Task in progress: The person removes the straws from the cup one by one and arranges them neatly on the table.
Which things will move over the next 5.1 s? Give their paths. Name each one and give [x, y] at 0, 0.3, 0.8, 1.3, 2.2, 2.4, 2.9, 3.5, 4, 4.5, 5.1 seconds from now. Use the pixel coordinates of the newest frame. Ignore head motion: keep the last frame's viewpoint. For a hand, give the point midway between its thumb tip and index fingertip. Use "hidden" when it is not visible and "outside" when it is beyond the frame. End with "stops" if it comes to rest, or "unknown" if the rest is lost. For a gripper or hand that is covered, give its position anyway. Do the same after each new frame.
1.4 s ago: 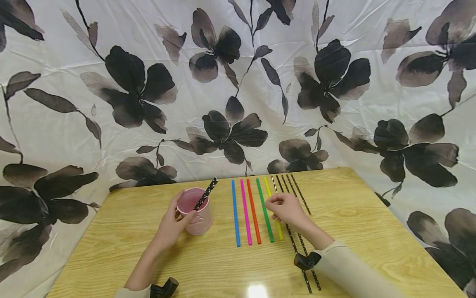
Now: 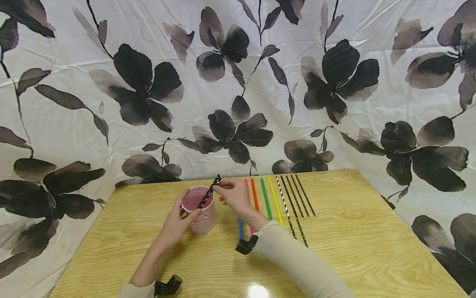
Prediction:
black straw with shiny gold pattern: [209, 194] [208, 194] [214, 191] [232, 177] [300, 198] [306, 208] [314, 232] [320, 250] [322, 254] [320, 254] [319, 252]
right hand: [209, 185] [207, 185] [215, 178] [239, 157] [290, 167] [294, 175] [295, 198] [297, 218] [299, 223] stops

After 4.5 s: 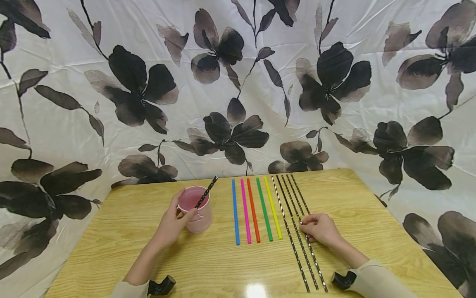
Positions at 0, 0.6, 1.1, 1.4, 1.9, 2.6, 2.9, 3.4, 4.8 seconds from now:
black patterned straw: [205, 194] [205, 194] [205, 194] [205, 194] [205, 194] [205, 194] [205, 194] [205, 194] [257, 179]
right hand: [293, 224] [292, 224] [292, 223] [292, 223] [289, 215] [230, 193] [213, 184] [204, 185] [263, 162]

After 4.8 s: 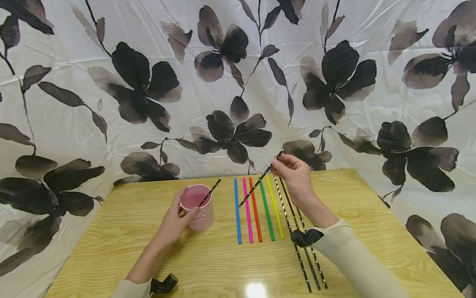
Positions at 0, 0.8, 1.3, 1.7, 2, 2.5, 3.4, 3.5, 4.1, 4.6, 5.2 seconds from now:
black patterned straw: [260, 179] [310, 220] [320, 241] [320, 249] stops
right hand: [266, 161] [299, 191] [302, 209] [301, 217] [301, 220] [301, 222] [301, 222] [301, 222] [301, 220] [291, 194] [241, 182]

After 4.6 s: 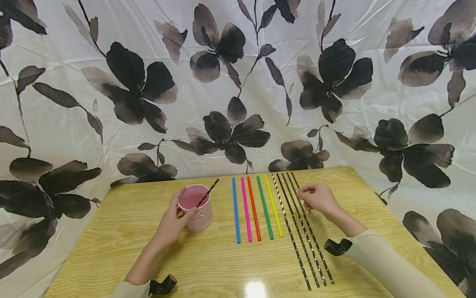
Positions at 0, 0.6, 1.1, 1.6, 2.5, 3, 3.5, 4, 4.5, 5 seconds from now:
black patterned straw: [208, 193] [208, 193] [208, 193] [207, 193] [210, 192] [230, 176] [267, 179] [299, 206] [321, 229] [327, 242]
right hand: [289, 193] [239, 182] [214, 185] [203, 188] [206, 182] [232, 153] [261, 156] [287, 177] [304, 200] [308, 213]

